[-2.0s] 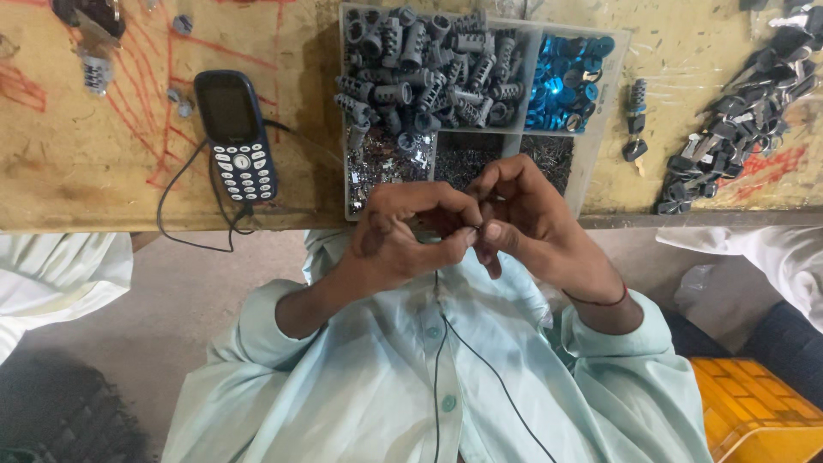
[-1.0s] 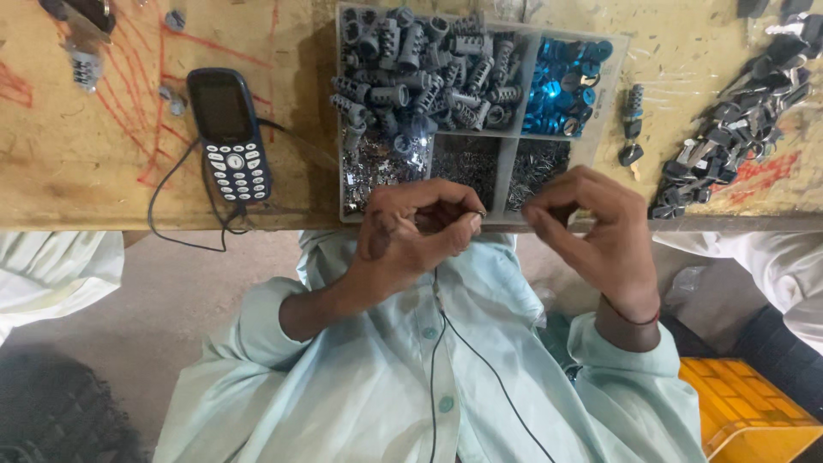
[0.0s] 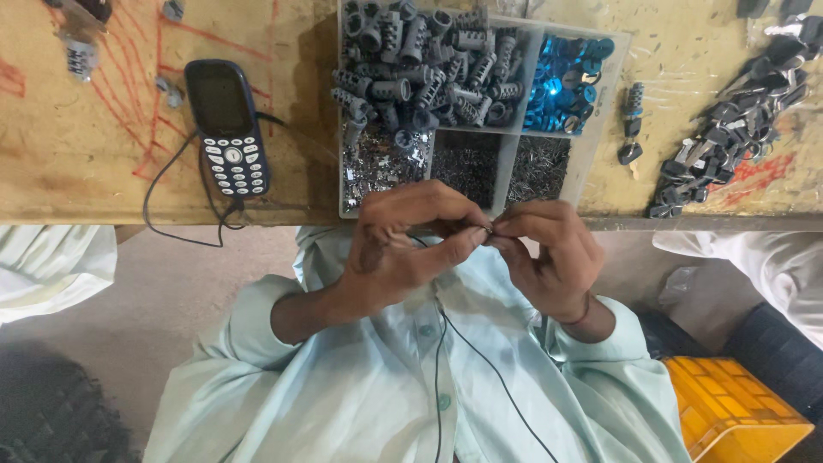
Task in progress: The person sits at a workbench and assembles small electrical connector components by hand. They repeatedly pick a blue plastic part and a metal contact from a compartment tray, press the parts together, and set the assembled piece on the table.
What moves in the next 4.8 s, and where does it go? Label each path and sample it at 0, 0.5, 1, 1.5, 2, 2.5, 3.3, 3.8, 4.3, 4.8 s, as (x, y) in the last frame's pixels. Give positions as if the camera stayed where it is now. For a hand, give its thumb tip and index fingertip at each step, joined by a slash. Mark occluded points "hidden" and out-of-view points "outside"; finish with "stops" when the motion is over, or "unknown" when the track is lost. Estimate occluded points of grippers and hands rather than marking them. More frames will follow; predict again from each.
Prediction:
lock cylinder with black keys: (633, 122) (633, 122) (633, 122) (633, 122) (633, 122) (633, 122) (633, 122) (633, 122) (633, 122) (636, 150)
grey slotted cylinder: hidden hidden (503, 214) (495, 224) (496, 236) (445, 235) (475, 225) (473, 232) (484, 242) (491, 220)
shiny blue cap: hidden hidden hidden hidden hidden hidden (522, 217) (506, 225) (508, 222) (511, 220)
left hand: (477, 233)/(481, 218) (468, 234)/(472, 229) (487, 238)/(484, 235) (487, 233)/(477, 229) (485, 250)/(472, 249) (488, 232)/(483, 214) (486, 231)/(485, 228) (478, 236)/(481, 233) (482, 250)/(503, 225) (499, 228)/(514, 205)
right hand: (495, 230)/(516, 220) (526, 119)/(532, 98) (510, 227)/(523, 189) (521, 222)/(507, 209) (515, 231)/(504, 225) (541, 153)/(543, 135) (539, 216)/(538, 201) (521, 230)/(510, 212) (497, 242)/(495, 202) (623, 159)/(638, 138)

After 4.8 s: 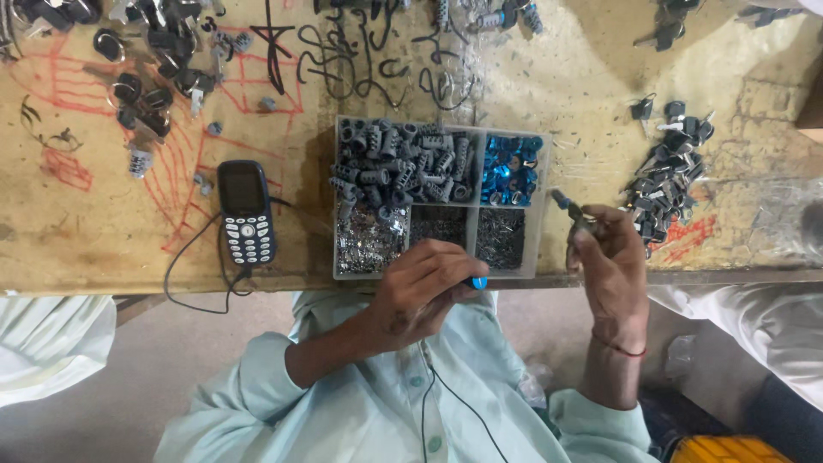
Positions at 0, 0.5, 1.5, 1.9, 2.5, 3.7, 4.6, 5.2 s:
lock cylinder with black keys: (576, 221) (487, 238) (493, 260) (492, 254) hidden hidden hidden hidden
grey slotted cylinder: (463, 283) (450, 285) (439, 301) (446, 297) hidden hidden hidden hidden
shiny blue cap: (480, 282) (465, 286) (452, 298) (463, 294) hidden hidden hidden hidden
left hand: (471, 290)/(479, 269) (445, 300)/(460, 273) (452, 308)/(448, 284) (459, 307)/(463, 277) (381, 276)/(383, 259) (442, 268)/(447, 250) (440, 274)/(451, 251) (448, 275)/(429, 232)
right hand: (572, 230)/(582, 213) (462, 310)/(483, 276) (457, 314)/(477, 264) (459, 311)/(470, 271) (458, 253)/(463, 243) (475, 252)/(471, 255) (464, 257)/(465, 251) (460, 268)/(464, 258)

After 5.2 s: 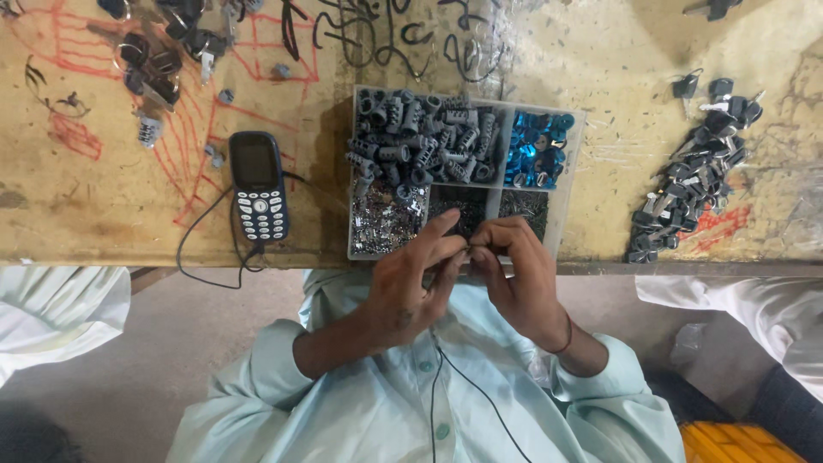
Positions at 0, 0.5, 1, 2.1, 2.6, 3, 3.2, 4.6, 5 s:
grey slotted cylinder: hidden hidden hidden hidden hidden (460, 169) (489, 249) (444, 268) (489, 259)
left hand: (466, 257)/(450, 213) (465, 273)/(452, 231) (478, 268)/(479, 256) (475, 269)/(486, 263) (464, 286)/(469, 267) (467, 276)/(468, 268) (469, 271)/(473, 263) (475, 268)/(478, 257) (480, 277)/(489, 268)
right hand: (478, 250)/(483, 240) (479, 259)/(484, 254) (493, 256)/(507, 254) (498, 274)/(506, 268) (482, 283)/(486, 281) (472, 187)/(479, 168) (494, 249)/(498, 238) (564, 144)/(569, 142) (583, 166)/(590, 159)

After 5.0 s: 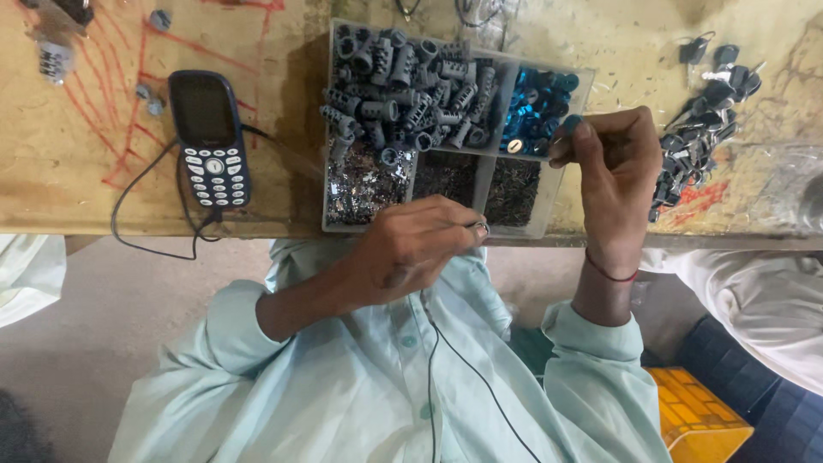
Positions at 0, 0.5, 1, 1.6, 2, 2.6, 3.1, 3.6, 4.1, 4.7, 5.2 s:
grey slotted cylinder: (476, 229) (472, 232) (458, 222) (442, 210) (455, 220) (457, 248) (582, 144) stops
shiny blue cap: (572, 125) (482, 227) (467, 220) (447, 211) (458, 219) (462, 247) (522, 205) (587, 159) stops
pair of black-headed keys: hidden hidden hidden (629, 127) (658, 143) (620, 160) (586, 175) stops
left hand: (464, 247)/(476, 239) (450, 252)/(459, 245) (454, 249)/(467, 226) (436, 218)/(453, 196) (454, 230)/(470, 203) (449, 250)/(468, 227) (353, 238)/(370, 194) (373, 209)/(366, 201) (443, 230)/(445, 214) (451, 229)/(465, 211) (457, 250)/(468, 236)
right hand: (578, 130)/(586, 123) (498, 232)/(504, 221) (456, 247)/(459, 224) (666, 141)/(680, 117) (653, 154)/(666, 147) (501, 257)/(491, 211) (566, 174)/(583, 140) (470, 202)/(468, 196) (480, 215)/(473, 215) (476, 223)/(459, 226) (476, 242)/(464, 243)

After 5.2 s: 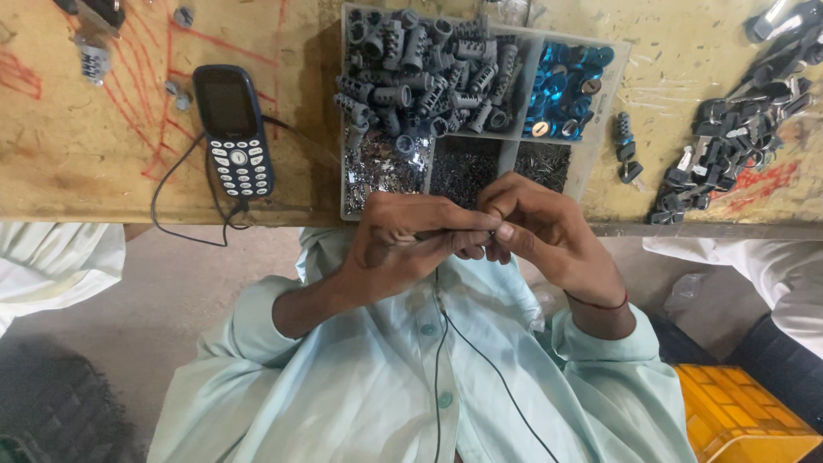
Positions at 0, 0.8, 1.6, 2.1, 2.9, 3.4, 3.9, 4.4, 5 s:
grey slotted cylinder: hidden hidden hidden hidden hidden hidden (506, 52) (501, 220) (485, 229)
left hand: (480, 238)/(492, 224) (472, 243)/(474, 229) (474, 239)/(478, 227) (485, 227)/(495, 218) (485, 237)/(489, 221) (472, 235)/(474, 233) (477, 234)/(476, 230) (481, 233)/(481, 228) (479, 241)/(469, 236)
right hand: (501, 230)/(489, 232) (496, 233)/(496, 205) (534, 198)/(538, 189) (502, 225)/(517, 220) (502, 233)/(517, 228) (521, 89)/(515, 62) (513, 76)/(521, 52) (503, 223)/(500, 202) (503, 228)/(495, 217)

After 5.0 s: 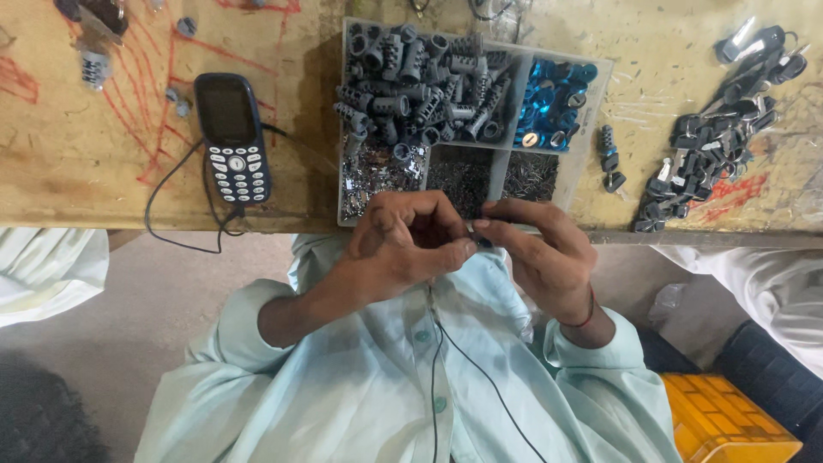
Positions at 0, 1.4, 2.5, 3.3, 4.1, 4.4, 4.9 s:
pair of black-headed keys: (612, 172) (612, 172) (637, 193) hidden hidden hidden hidden
grey slotted cylinder: (477, 237) (470, 235) (482, 242) (534, 211) hidden hidden hidden
shiny blue cap: hidden (505, 231) (499, 242) (539, 187) hidden hidden hidden
left hand: (471, 248)/(461, 243) (472, 247)/(478, 240) (493, 253)/(504, 226) (445, 275)/(441, 272) (397, 207)/(394, 192) (454, 226)/(461, 217) (461, 223)/(472, 206)
right hand: (494, 236)/(487, 225) (539, 240)/(525, 230) (623, 201)/(640, 188) (521, 238)/(530, 183) (484, 192)/(478, 170) (482, 202)/(472, 205) (490, 212)/(478, 211)

